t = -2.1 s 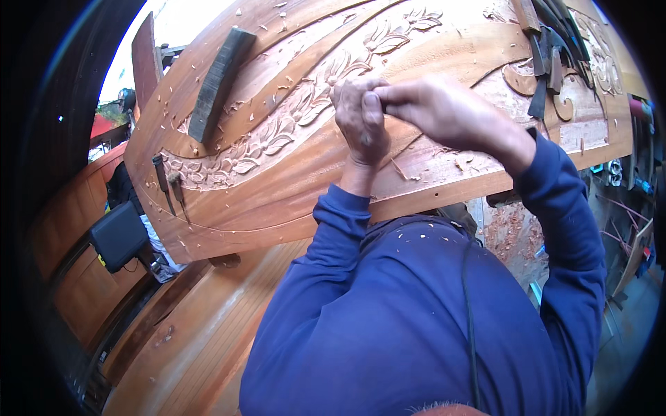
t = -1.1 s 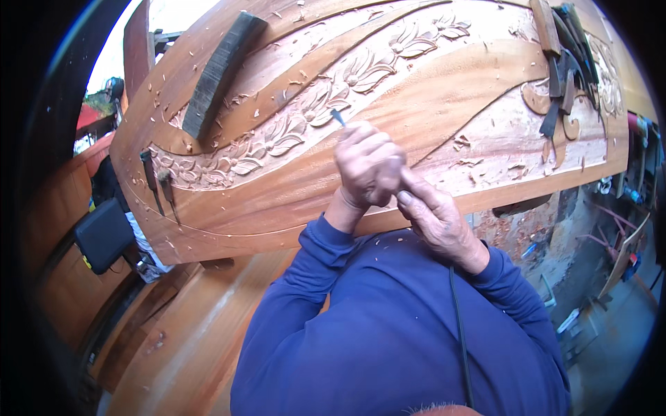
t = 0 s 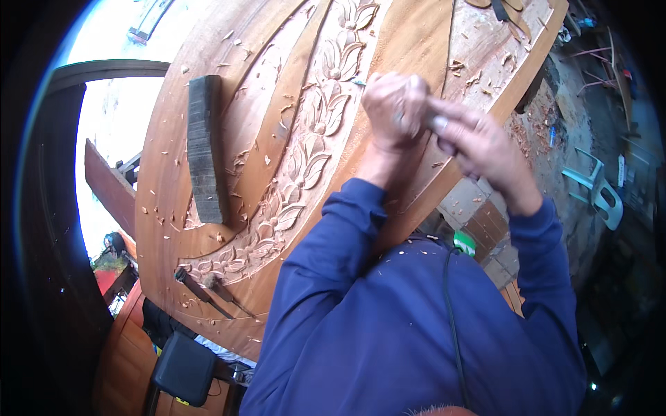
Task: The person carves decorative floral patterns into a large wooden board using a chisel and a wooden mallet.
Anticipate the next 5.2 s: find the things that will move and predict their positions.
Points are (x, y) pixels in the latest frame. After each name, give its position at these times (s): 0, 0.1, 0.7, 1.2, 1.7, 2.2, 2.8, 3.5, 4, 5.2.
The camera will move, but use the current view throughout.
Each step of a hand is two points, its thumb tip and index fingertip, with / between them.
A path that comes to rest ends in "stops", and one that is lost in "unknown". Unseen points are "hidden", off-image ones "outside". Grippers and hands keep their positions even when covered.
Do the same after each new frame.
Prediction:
wooden-handled carving chisel: (425, 115) (417, 141) (421, 126) (420, 146) (417, 121) (434, 106) (432, 107) (445, 73) (459, 111) (443, 144)
left hand: (425, 89)/(419, 106) (425, 107)/(415, 120) (423, 91)/(421, 104) (426, 107)/(417, 124) (415, 83)/(419, 105) (436, 78)/(429, 80) (431, 77)/(428, 98) (430, 45)/(432, 56) (368, 74)/(357, 51) (396, 119)/(390, 90)
right hand: (439, 123)/(422, 101) (432, 151)/(418, 122) (437, 131)/(420, 114) (431, 156)/(416, 132) (425, 132)/(412, 113) (448, 106)/(430, 93) (444, 124)/(425, 107) (463, 72)/(438, 66) (478, 136)/(462, 113) (457, 174)/(446, 142)

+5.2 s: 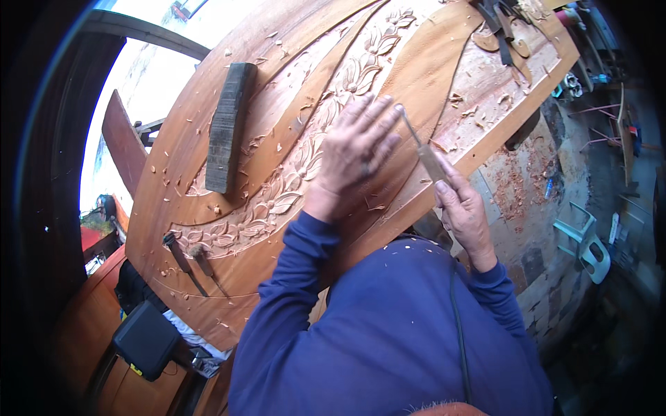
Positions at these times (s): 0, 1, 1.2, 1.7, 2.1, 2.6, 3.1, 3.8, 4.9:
wooden-handled carving chisel: (430, 162) (440, 107) (437, 113) (445, 106) (435, 112) (432, 123) (454, 86) (443, 100) (429, 95)
left hand: (392, 134)/(391, 109) (439, 77)/(434, 98) (435, 80)/(430, 102) (443, 76)/(437, 93) (429, 75)/(430, 100) (433, 95)/(427, 107) (380, 75)/(381, 66) (434, 64)/(435, 90) (410, 71)/(421, 85)
right hand: (438, 188)/(433, 161) (454, 115)/(435, 104) (449, 122)/(431, 108) (455, 115)/(440, 99) (448, 115)/(431, 105) (448, 137)/(434, 110) (475, 98)/(457, 82) (458, 103)/(438, 94) (443, 109)/(422, 90)

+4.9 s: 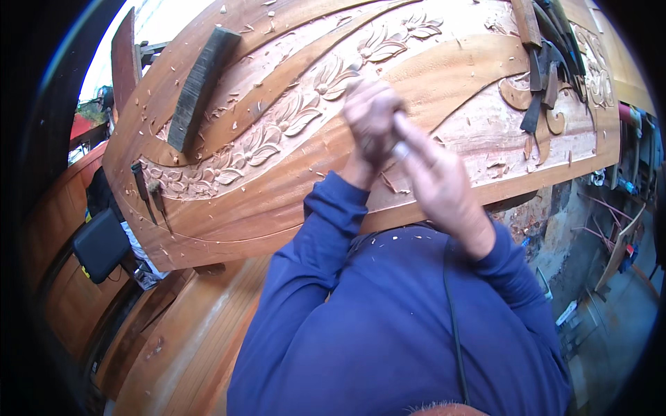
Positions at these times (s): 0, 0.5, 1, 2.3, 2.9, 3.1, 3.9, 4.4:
wooden-handled carving chisel: (395, 133) (409, 157) (415, 140) (394, 148) (387, 148) (389, 146) (386, 141) (398, 147)
left hand: (379, 101)/(395, 116) (432, 138)/(413, 143) (425, 103)/(414, 127) (412, 113)/(401, 133) (412, 120)/(398, 128) (413, 117)/(403, 123) (409, 104)/(399, 118) (417, 112)/(405, 128)
right hand: (403, 155)/(393, 123) (414, 172)/(408, 147) (424, 149)/(414, 125) (396, 163)/(395, 136) (389, 158)/(394, 132) (388, 156)/(393, 131) (389, 145)/(393, 120) (404, 155)/(404, 133)

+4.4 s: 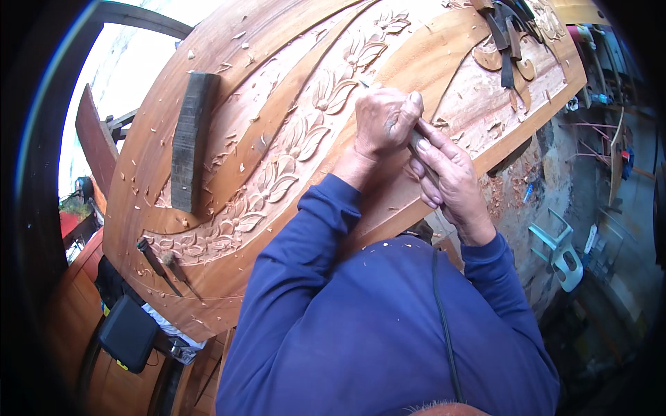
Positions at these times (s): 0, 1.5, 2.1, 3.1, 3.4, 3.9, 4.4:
wooden-handled carving chisel: (413, 138) (413, 134) (402, 131) (390, 136) (373, 135) (429, 136) (437, 95)
left hand: (421, 100)/(412, 119) (413, 90)/(412, 113) (411, 101)/(405, 108) (405, 113)/(400, 112) (395, 114)/(388, 117) (336, 57)/(303, 17) (443, 83)/(432, 73)
right hand: (424, 142)/(412, 124) (423, 141)/(410, 123) (411, 139)/(400, 117) (395, 146)/(391, 123) (378, 148)/(378, 119) (445, 152)/(436, 126) (448, 91)/(431, 85)

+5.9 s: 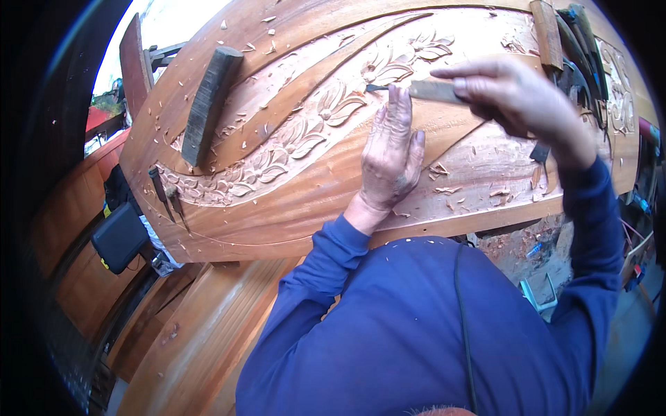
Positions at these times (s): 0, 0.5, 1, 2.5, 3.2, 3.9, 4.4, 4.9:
wooden-handled carving chisel: (437, 93) (432, 145) (422, 144) (422, 170) (412, 162) (401, 173) (391, 175) (370, 171)
left hand: (416, 135)/(407, 94) (412, 155)/(418, 123) (398, 145)/(408, 121) (439, 135)/(430, 153) (423, 136)/(414, 151) (418, 143)/(405, 156) (412, 141)/(400, 151) (402, 135)/(385, 143)
right hand: (457, 93)/(434, 84) (457, 161)/(444, 137) (443, 159)/(426, 137) (430, 180)/(425, 156) (418, 187)/(414, 160) (405, 192)/(405, 161) (393, 191)/(398, 160) (372, 181)/(382, 145)

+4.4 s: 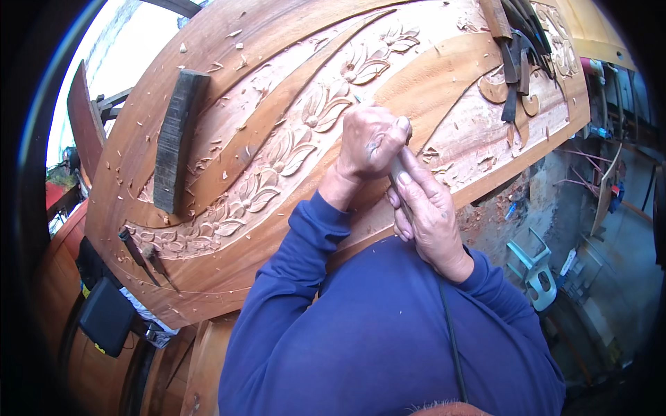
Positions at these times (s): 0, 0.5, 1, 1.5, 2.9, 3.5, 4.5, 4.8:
wooden-handled carving chisel: (394, 164) (373, 165) (384, 163) (368, 165) (425, 151) (435, 144) (434, 138) (440, 133)
left hand: (408, 126)/(396, 140) (400, 122)/(380, 135) (404, 130)/(393, 142) (392, 125)/(379, 134) (436, 120)/(424, 137) (445, 110)/(431, 128) (443, 107)/(431, 121) (448, 103)/(435, 115)
right hand: (403, 178)/(394, 149) (382, 172)/(378, 138) (392, 178)/(385, 148) (378, 172)/(377, 135) (432, 168)/(420, 143) (449, 150)/(435, 130) (445, 148)/(431, 126) (449, 142)/(435, 120)

